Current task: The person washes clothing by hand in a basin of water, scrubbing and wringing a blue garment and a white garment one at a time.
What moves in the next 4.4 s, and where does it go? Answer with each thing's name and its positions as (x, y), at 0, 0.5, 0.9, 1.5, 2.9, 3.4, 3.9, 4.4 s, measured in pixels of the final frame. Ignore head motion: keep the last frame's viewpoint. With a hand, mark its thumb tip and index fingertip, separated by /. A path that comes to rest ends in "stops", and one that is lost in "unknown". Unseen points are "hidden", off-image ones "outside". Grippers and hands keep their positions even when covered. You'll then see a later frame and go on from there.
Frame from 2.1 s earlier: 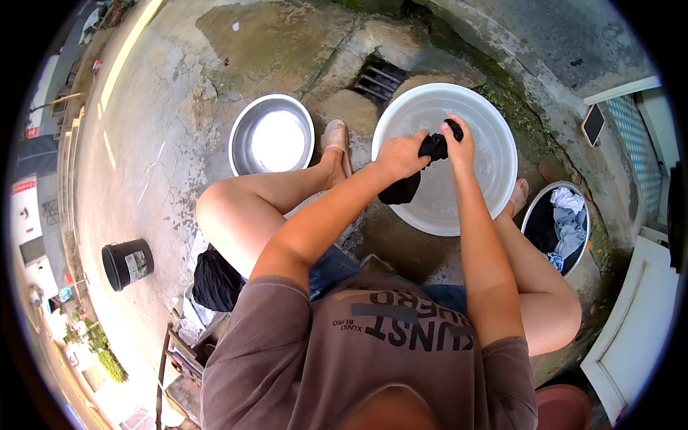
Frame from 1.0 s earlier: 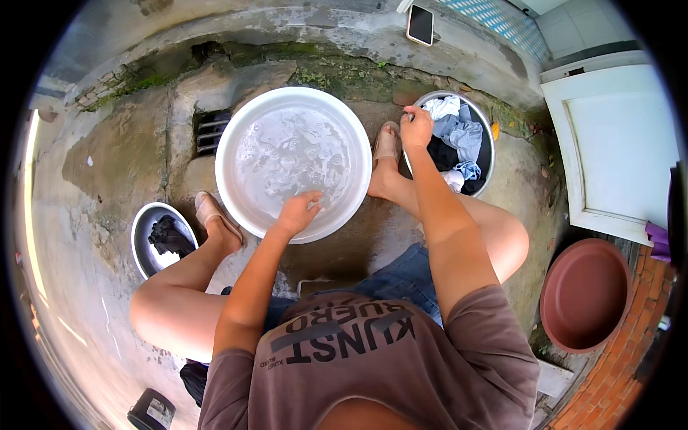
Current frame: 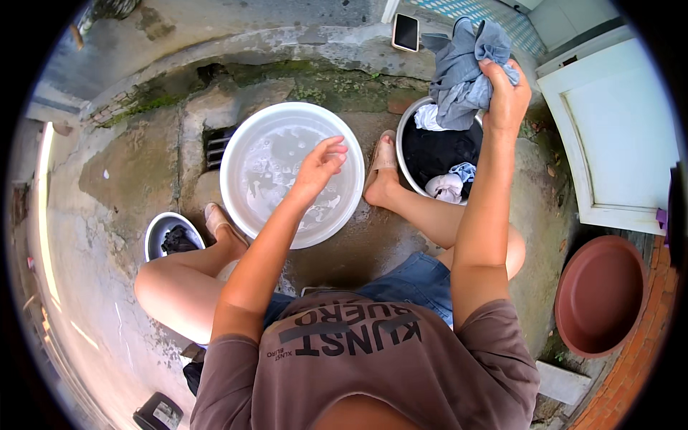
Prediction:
blue-grey garment: (467, 71) (283, 152) (287, 175) (291, 183) (228, 150) (249, 178) (247, 159) (284, 165)
left hand: (343, 152)/(341, 136) (246, 144)/(249, 152) (279, 186)/(263, 164) (291, 211)/(286, 200) (126, 112)/(137, 87) (242, 144)/(242, 127) (206, 152)/(205, 151) (283, 163)/(277, 149)
right hand: (485, 59)/(489, 62) (333, 112)/(348, 117) (323, 165)/(313, 136) (323, 180)/(325, 167) (283, 67)/(286, 57) (220, 137)/(225, 122) (286, 170)/(280, 156) (297, 158)/(299, 141)

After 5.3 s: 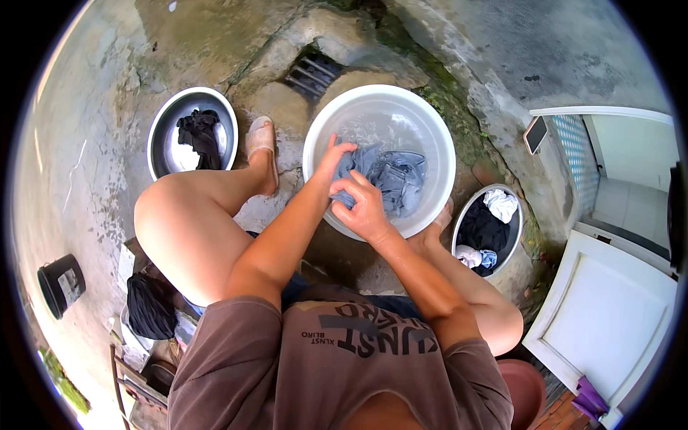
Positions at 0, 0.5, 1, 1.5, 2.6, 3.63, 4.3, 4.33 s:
blue-grey garment: (382, 177) (386, 177) (375, 163) (371, 176) (389, 169) (396, 171) stops
left hand: (348, 138)/(342, 135) (348, 143)/(355, 148) (361, 129)/(357, 116) (354, 122)/(360, 128) (375, 128)/(381, 133) (389, 137)/(397, 129) (375, 161)/(373, 152) (375, 158)/(373, 149)
right hand: (338, 198)/(337, 189) (338, 179)/(345, 181) (404, 140)/(407, 137) (374, 157)/(369, 142) (402, 134)/(403, 140) (415, 136)/(413, 136) (422, 160)/(414, 138) (427, 162)/(417, 138)

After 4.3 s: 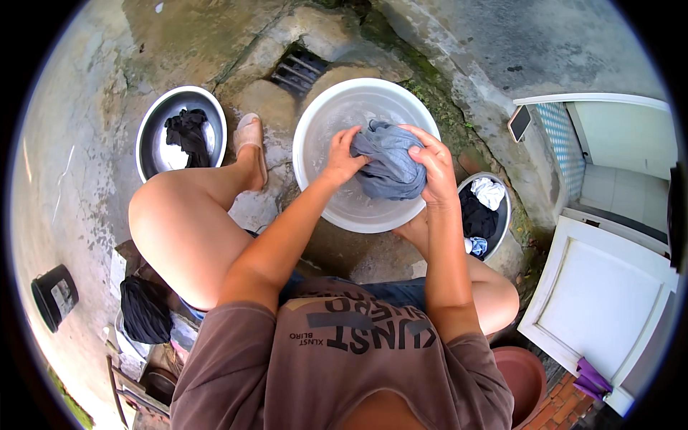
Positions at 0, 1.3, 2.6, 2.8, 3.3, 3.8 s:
blue-grey garment: (388, 160) (346, 152) (360, 152) (356, 152) (351, 145) (335, 146)
left hand: (362, 149)/(360, 141) (363, 142)/(361, 153) (367, 161)/(362, 160) (360, 146)/(351, 146) (355, 132)/(361, 129) (342, 130)/(354, 132)
right hand: (415, 148)/(405, 125) (367, 159)/(371, 153) (394, 154)/(403, 141) (374, 161)/(379, 140) (352, 146)/(360, 144) (348, 144)/(348, 143)

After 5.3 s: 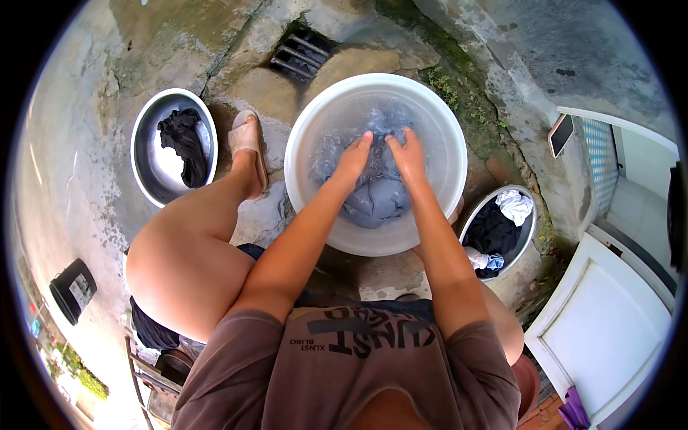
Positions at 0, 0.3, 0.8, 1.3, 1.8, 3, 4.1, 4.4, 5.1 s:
blue-grey garment: (373, 177) (370, 156) (355, 152) (377, 154) (369, 168) (397, 178) (387, 165) (421, 182) (383, 166)
left hand: (369, 133)/(370, 140) (364, 130)/(377, 129) (347, 123)/(357, 132) (361, 138)/(351, 118) (352, 171)/(352, 144) (393, 203)/(399, 178) (361, 152)/(354, 116) (381, 160)/(372, 120) (338, 159)/(341, 140)
right hand: (390, 136)/(398, 128) (338, 173)/(344, 170) (347, 147)/(347, 149) (382, 158)/(392, 138) (386, 165)/(389, 154) (414, 163)/(429, 152) (418, 142)/(405, 140) (473, 163)/(450, 152) (440, 155)/(444, 145)

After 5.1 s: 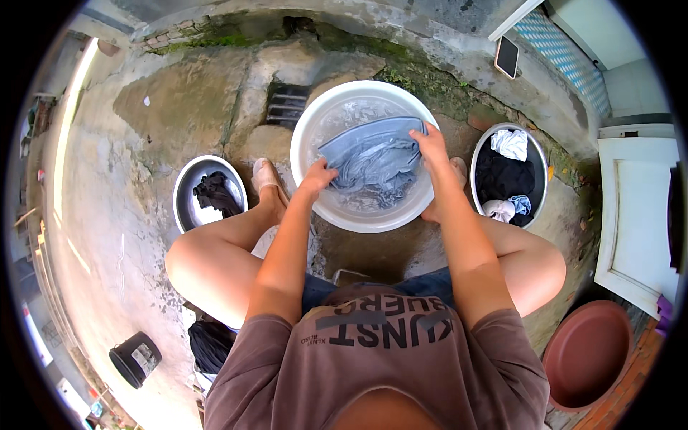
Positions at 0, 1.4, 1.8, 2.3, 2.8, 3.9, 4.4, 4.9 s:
blue-grey garment: (374, 157) (371, 158) (377, 138) (426, 65) (379, 126) (368, 172) (374, 133) (340, 57)
left hand: (338, 166)/(336, 152) (344, 167)/(330, 140) (326, 120)/(329, 115) unknown
right hand: (412, 127)/(413, 119) (400, 149)/(406, 138) (421, 118)/(420, 117) unknown

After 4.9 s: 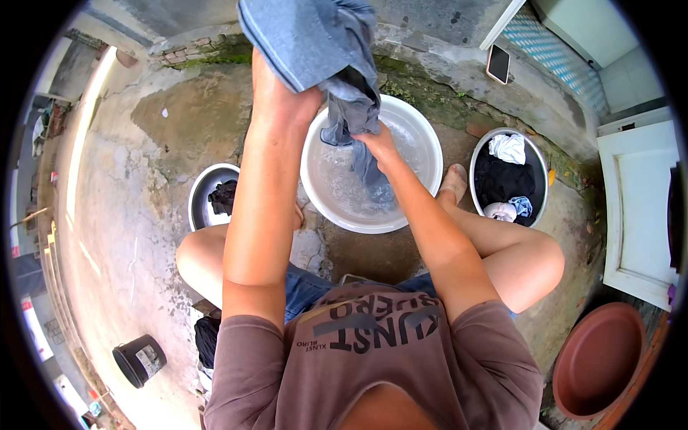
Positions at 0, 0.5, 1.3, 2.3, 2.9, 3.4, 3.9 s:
blue-grey garment: (333, 70) (365, 156) (373, 173) (360, 174) (369, 173) (379, 164) (379, 164)
left hand: (282, 12)/(306, 1) (325, 156)/(315, 139) (361, 186)/(356, 169) (343, 168)/(341, 162) (362, 172)/(360, 174) (290, 125)/(294, 124) (297, 124)/(300, 123)
right hand: (349, 133)/(367, 113) (382, 154)/(396, 123) (391, 175)/(395, 173) (354, 137)/(359, 127) (385, 167)/(387, 169) (367, 148)/(361, 151) (313, 130)/(304, 132)

